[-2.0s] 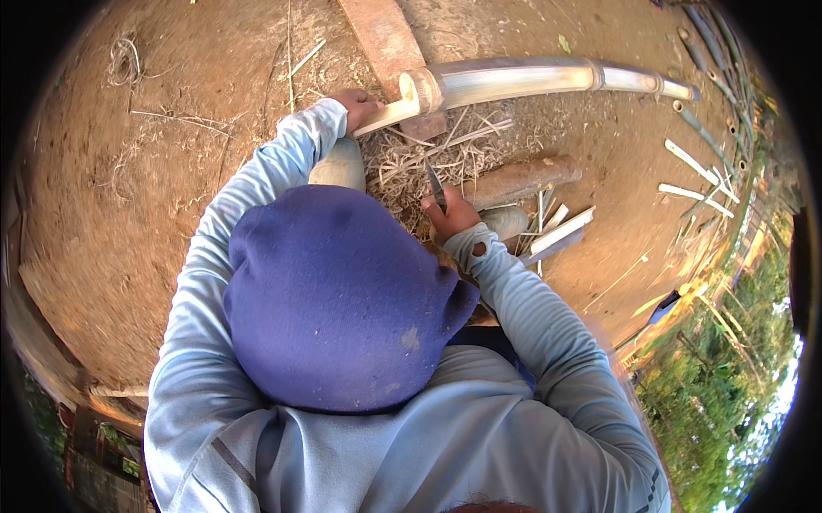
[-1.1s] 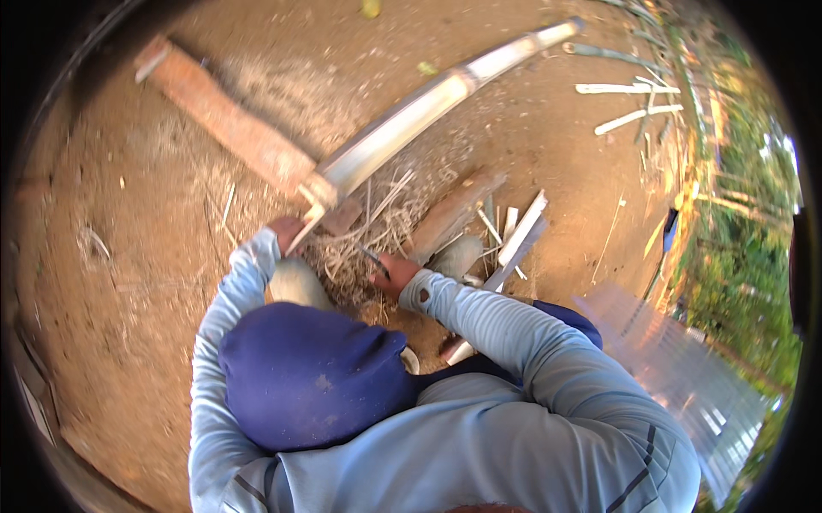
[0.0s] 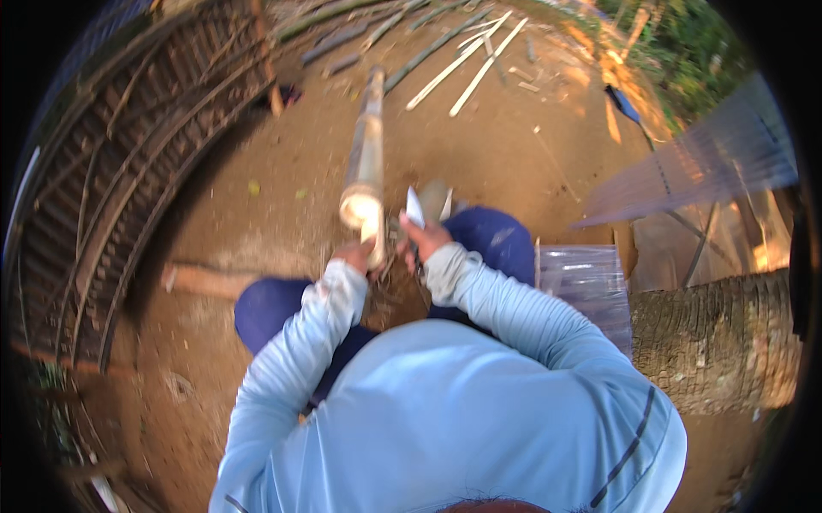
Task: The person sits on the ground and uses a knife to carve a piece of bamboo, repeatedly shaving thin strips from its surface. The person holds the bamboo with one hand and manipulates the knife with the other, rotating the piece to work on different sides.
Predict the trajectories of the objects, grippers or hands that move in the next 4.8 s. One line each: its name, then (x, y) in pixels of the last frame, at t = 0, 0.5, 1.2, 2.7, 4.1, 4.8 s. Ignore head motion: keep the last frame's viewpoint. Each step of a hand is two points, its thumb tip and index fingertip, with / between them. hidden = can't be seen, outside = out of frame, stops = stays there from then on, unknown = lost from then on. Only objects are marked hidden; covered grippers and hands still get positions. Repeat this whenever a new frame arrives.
long carved bamboo pole: (366, 160) (365, 177) (350, 197) (369, 215) (370, 211) (382, 208)
small knife with dark handle: (415, 215) (395, 214) (392, 244) (398, 287) (392, 288) (411, 281)
left hand: (368, 235)/(377, 249) (377, 252)/(384, 260) (357, 262)/(366, 269) (382, 275)/(383, 280) (381, 275)/(384, 281) (394, 273)/(399, 280)
right hand: (401, 214)/(400, 229) (373, 227)/(381, 224) (392, 264)/(384, 255) (411, 285)/(405, 277) (409, 282)/(408, 282) (428, 283)/(425, 282)

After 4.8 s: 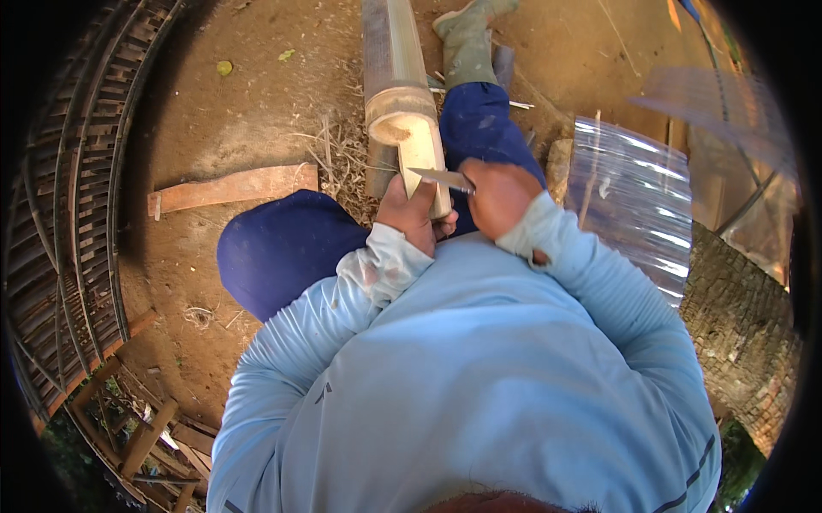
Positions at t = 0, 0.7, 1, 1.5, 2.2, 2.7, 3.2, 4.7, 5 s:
long carved bamboo pole: (396, 71) (405, 62) (398, 65) (389, 64) (378, 65) (363, 63) (366, 67) (385, 76) (388, 73)
small knife with dark handle: (448, 180) (468, 170) (459, 174) (445, 138) (441, 98) (460, 123) (420, 169) (447, 194) (442, 183)
left hand: (423, 170)/(430, 175) (441, 168)/(444, 171) (436, 170)/(437, 174) (427, 170)/(432, 171) (416, 172)/(418, 167) (397, 171)/(412, 168) (396, 173)/(411, 168) (417, 173)/(426, 178) (418, 175)/(425, 180)
right hand: (474, 184)/(470, 180) (492, 182)/(488, 180) (483, 185)/(478, 179) (463, 147)/(465, 145) (420, 124)/(438, 126) (446, 153)/(463, 139) (435, 178)/(438, 177) (471, 200)/(466, 193) (468, 195)/(462, 186)

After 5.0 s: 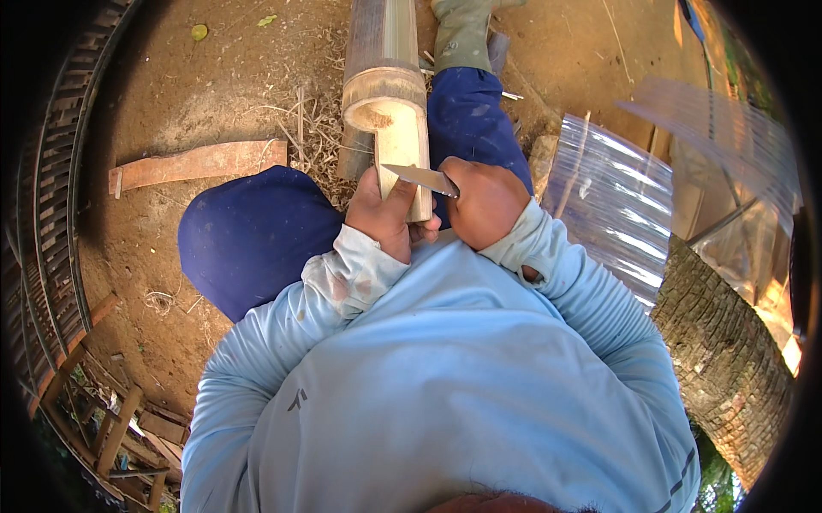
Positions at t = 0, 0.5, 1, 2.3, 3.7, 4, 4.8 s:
long carved bamboo pole: (384, 51) (387, 51) (382, 46) (381, 41) (339, 51) (333, 52) (328, 59)
small knife with dark handle: (429, 180) (445, 188) (436, 166) (435, 125) (405, 116) stops
left hand: (405, 170)/(411, 175) (414, 171)/(415, 168) (407, 163)/(414, 164) (413, 164)/(412, 166) (380, 160)/(383, 157) (379, 164)/(381, 167) (381, 168)/(382, 180)
right hand: (457, 195)/(451, 185) (472, 199)/(466, 194) (461, 184)/(461, 173) (461, 155)/(457, 145) (430, 129)/(427, 112) (431, 126)/(437, 112) (425, 132)/(435, 112)

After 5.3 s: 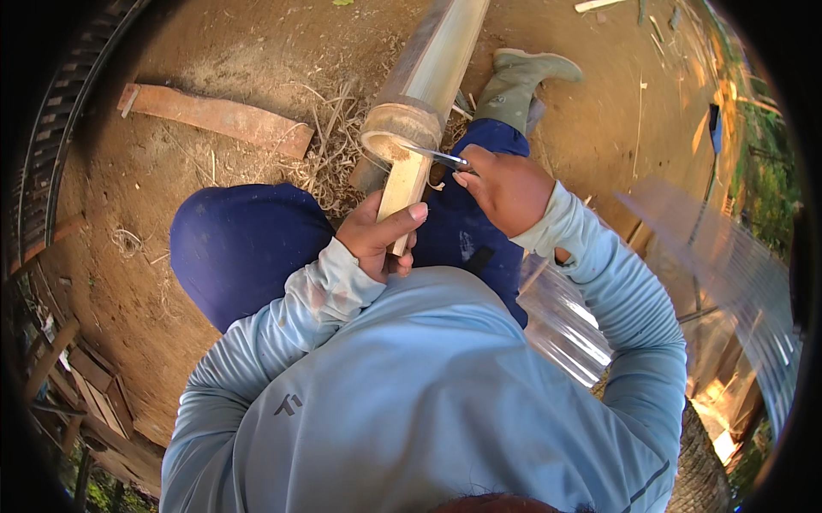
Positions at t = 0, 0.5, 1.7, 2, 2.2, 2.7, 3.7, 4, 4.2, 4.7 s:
long carved bamboo pole: (425, 77) (432, 80) (428, 83) (429, 85) (426, 82) (436, 91) (449, 89) (449, 90) (447, 92) (457, 98)
small knife with dark handle: (443, 158) (460, 165) (465, 164) (448, 162) (443, 158) (496, 144) (477, 153) (489, 151) (509, 158) (475, 206)
left hand: (421, 206)/(418, 204) (427, 198)/(427, 201) (438, 204)/(431, 206) (442, 209)/(433, 206) (438, 207)/(429, 208) (449, 213)/(437, 204) (450, 214)/(438, 191) (450, 212)/(436, 195) (448, 212)/(434, 196) (464, 248)/(448, 205)
right hand: (463, 179)/(475, 170) (480, 187)/(494, 178) (483, 180)/(499, 172) (466, 180)/(481, 168) (459, 180)/(473, 172) (456, 175)/(471, 170) (447, 185)/(456, 188) (456, 186)/(459, 184) (474, 187)/(474, 186) (489, 229)/(488, 210)

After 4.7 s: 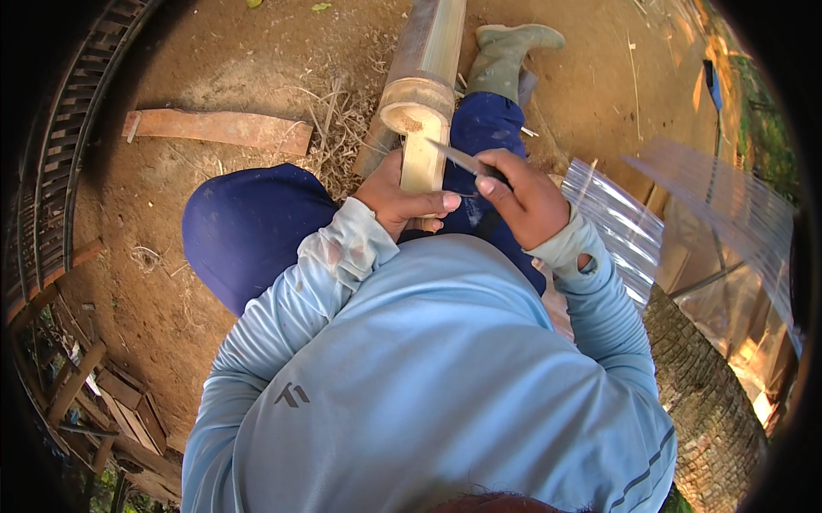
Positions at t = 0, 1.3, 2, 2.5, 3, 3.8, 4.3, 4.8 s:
small knife with dark handle: (465, 160) (440, 181) (458, 165) (454, 142) (484, 127) (528, 120) (516, 145) (497, 127)
left hand: (459, 199)/(441, 165) (452, 214)/(429, 163) (467, 215)/(447, 160) (468, 223)/(457, 167) (468, 216)/(452, 170) (468, 210)/(449, 169) (461, 196)/(450, 161) (440, 182)/(440, 151)
right hand: (482, 179)/(480, 163) (455, 193)/(474, 194) (470, 180)/(489, 185) (470, 160)/(486, 166) (487, 150)/(483, 168) (487, 133)/(491, 145) (490, 168)/(492, 172) (485, 150)/(480, 151)

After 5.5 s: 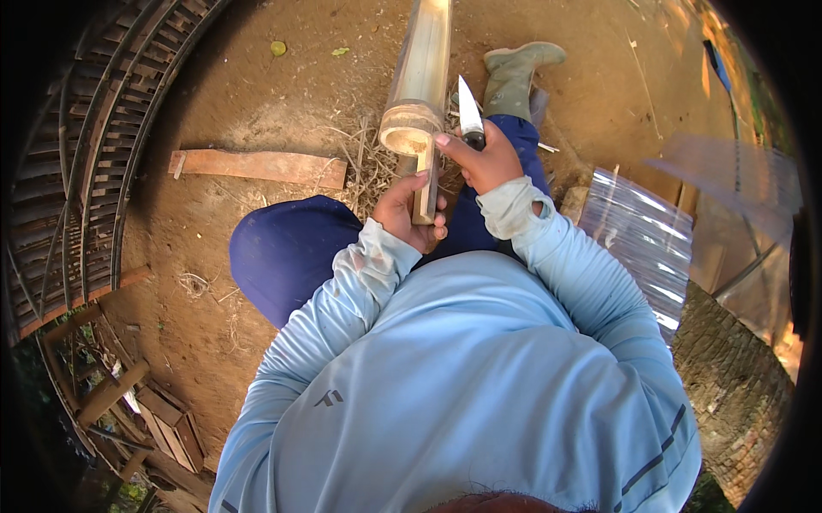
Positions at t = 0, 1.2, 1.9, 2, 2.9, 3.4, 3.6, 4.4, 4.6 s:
long carved bamboo pole: (420, 80) (437, 79) (440, 87) (441, 87) (454, 92) (459, 92) (463, 93) (455, 86) (450, 85)
small knife with dark handle: (470, 117) (480, 116) (500, 146) (504, 166) (473, 205) (472, 185) (475, 185) (500, 177) (483, 200)
left hand: (418, 172)/(443, 174) (412, 166)/(460, 164) (458, 194)/(464, 185) (459, 195)/(462, 187) (468, 203)/(466, 190) (463, 204)/(461, 189) (467, 205)/(464, 192) (471, 201)/(476, 187) (464, 199)/(469, 190)
right hand: (437, 142)/(457, 137) (456, 147)/(458, 145) (483, 173)/(484, 166) (497, 188)/(496, 179) (507, 212)/(503, 204) (500, 191)/(502, 190) (503, 188)/(504, 186) (499, 198)/(494, 195) (508, 211)/(505, 205)

